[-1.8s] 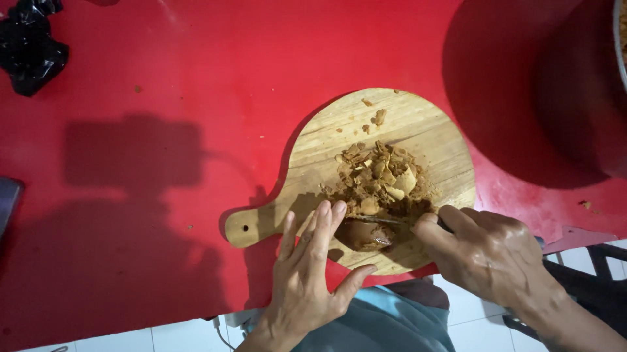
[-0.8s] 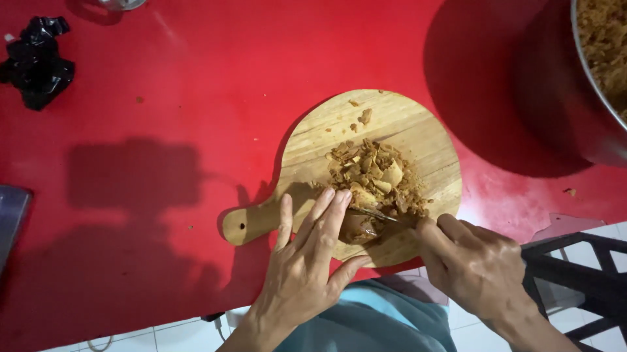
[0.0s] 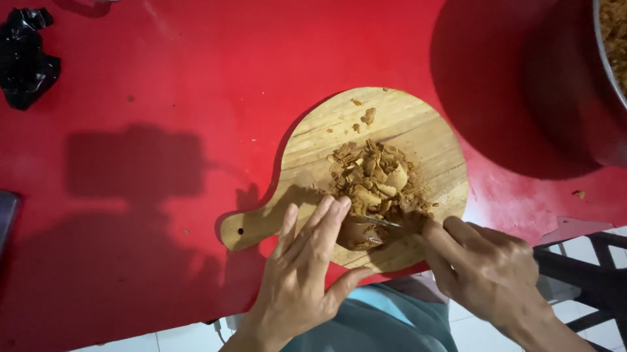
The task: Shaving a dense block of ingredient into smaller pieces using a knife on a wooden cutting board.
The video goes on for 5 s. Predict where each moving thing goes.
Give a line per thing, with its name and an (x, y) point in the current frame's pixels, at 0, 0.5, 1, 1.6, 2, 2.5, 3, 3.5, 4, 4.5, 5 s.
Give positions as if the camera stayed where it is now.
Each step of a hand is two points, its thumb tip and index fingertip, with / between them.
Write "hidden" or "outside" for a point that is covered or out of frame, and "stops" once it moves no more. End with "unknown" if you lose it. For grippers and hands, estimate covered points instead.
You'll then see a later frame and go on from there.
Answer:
left hand: (372, 272)/(339, 211) (372, 264)/(331, 207) (364, 253)/(326, 197) (365, 265)/(336, 226) (364, 261)/(328, 222) (362, 262)/(331, 237) (360, 252)/(315, 217) (365, 252)/(333, 222) (365, 258)/(331, 233) (364, 257)/(329, 234) (358, 249)/(312, 224)
right hand: (442, 230)/(438, 248) (444, 233)/(435, 248) (422, 231)/(419, 239) (441, 229)/(438, 242) (436, 223)/(434, 235) (441, 226)/(438, 240) (443, 224)/(429, 233) (439, 221)/(439, 239) (437, 223)/(444, 241) (438, 221)/(440, 240) (447, 225)/(435, 236)

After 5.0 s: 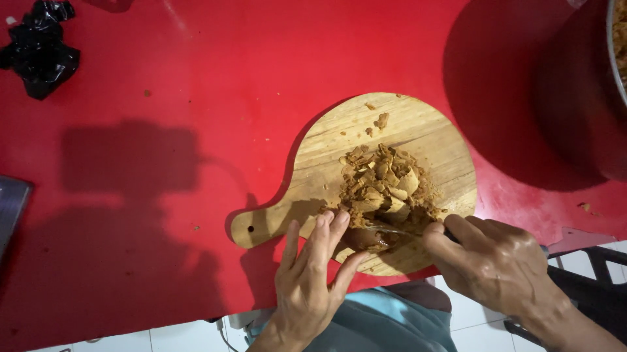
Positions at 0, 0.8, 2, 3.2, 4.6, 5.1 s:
black-handled kitchen knife: (398, 231) (385, 219) (394, 227) (396, 231) (400, 223) (394, 211)
left hand: (366, 251)/(325, 223) (368, 250)/(320, 207) (372, 253)/(333, 200) (375, 260)/(333, 206) (382, 245)/(351, 204) (381, 257)/(363, 209)
right hand: (456, 229)/(444, 241) (413, 226)/(428, 227) (445, 238)/(432, 244) (408, 267)/(430, 250) (420, 239)/(428, 223) (419, 230)/(427, 218)

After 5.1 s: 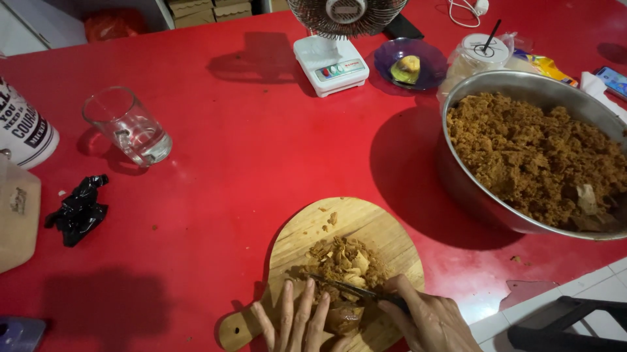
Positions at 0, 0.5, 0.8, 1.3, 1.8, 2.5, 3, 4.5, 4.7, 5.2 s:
black-handled kitchen knife: (359, 291) (355, 290) (360, 280) (364, 289) (368, 303) (364, 295) (370, 307) stops
left hand: (349, 335)/(326, 293) (348, 326)/(329, 309) (349, 319)/(327, 305) (341, 327)/(304, 307) (348, 335)/(318, 300) (358, 336)/(310, 292) (351, 336)/(312, 302) (351, 326)/(310, 286) (350, 325)/(309, 286) (350, 324)/(299, 289)
right hand: (382, 306)/(387, 292) (384, 307)/(389, 288) (389, 310)/(397, 286) (393, 304)/(400, 293) (387, 310)/(398, 302) (385, 300)/(396, 298) (390, 314)/(403, 309) (381, 309)/(397, 308) (381, 310)/(395, 308) (382, 312)/(389, 301)

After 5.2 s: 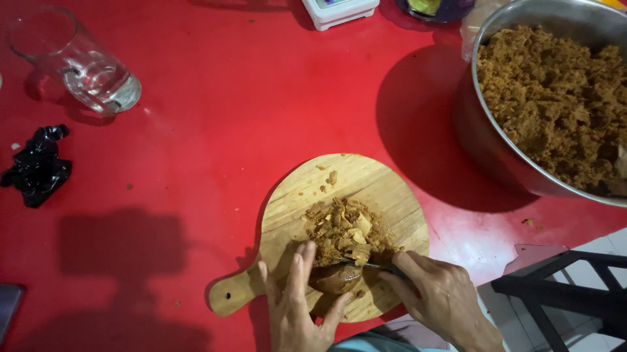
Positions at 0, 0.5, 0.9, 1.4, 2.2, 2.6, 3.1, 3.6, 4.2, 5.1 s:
black-handled kitchen knife: (370, 266) (372, 265) (372, 262) (364, 229) (356, 203) (366, 200) (369, 200) (371, 196) (369, 275) (375, 279)
left hand: (351, 290)/(297, 256) (358, 296)/(306, 256) (353, 299)/(306, 264) (344, 297)/(301, 262) (337, 295)/(301, 263) (336, 301)/(302, 264) (334, 302)/(305, 264) (335, 300)/(298, 267) (349, 308)/(312, 272) (353, 324)/(314, 276)
right hand: (385, 276)/(393, 265) (385, 274)/(396, 267) (385, 271)/(399, 267) (400, 251)/(398, 230) (402, 230)/(376, 197) (403, 232)/(391, 201) (402, 237)/(396, 203) (412, 227)/(400, 202) (396, 283)/(402, 277) (415, 279)/(414, 284)

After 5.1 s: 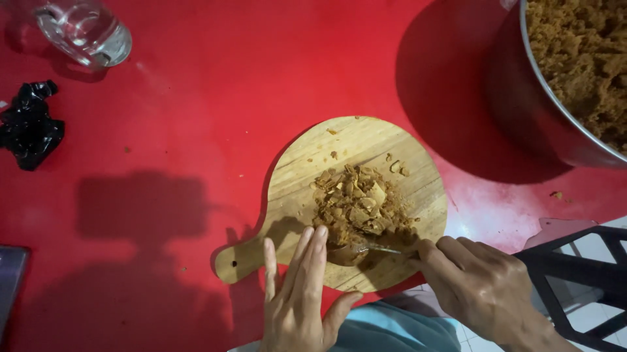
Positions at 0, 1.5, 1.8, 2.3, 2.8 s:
black-handled kitchen knife: (386, 249) (381, 236) (378, 250) (374, 243) (383, 249)
left hand: (362, 294)/(321, 246) (359, 282)/(320, 235) (353, 294)/(311, 259) (359, 278)/(307, 248) (363, 288)/(312, 254)
right hand: (428, 251)/(428, 255) (416, 245)/(426, 248) (428, 239)/(424, 251) (426, 237)/(418, 244) (445, 240)/(430, 255)

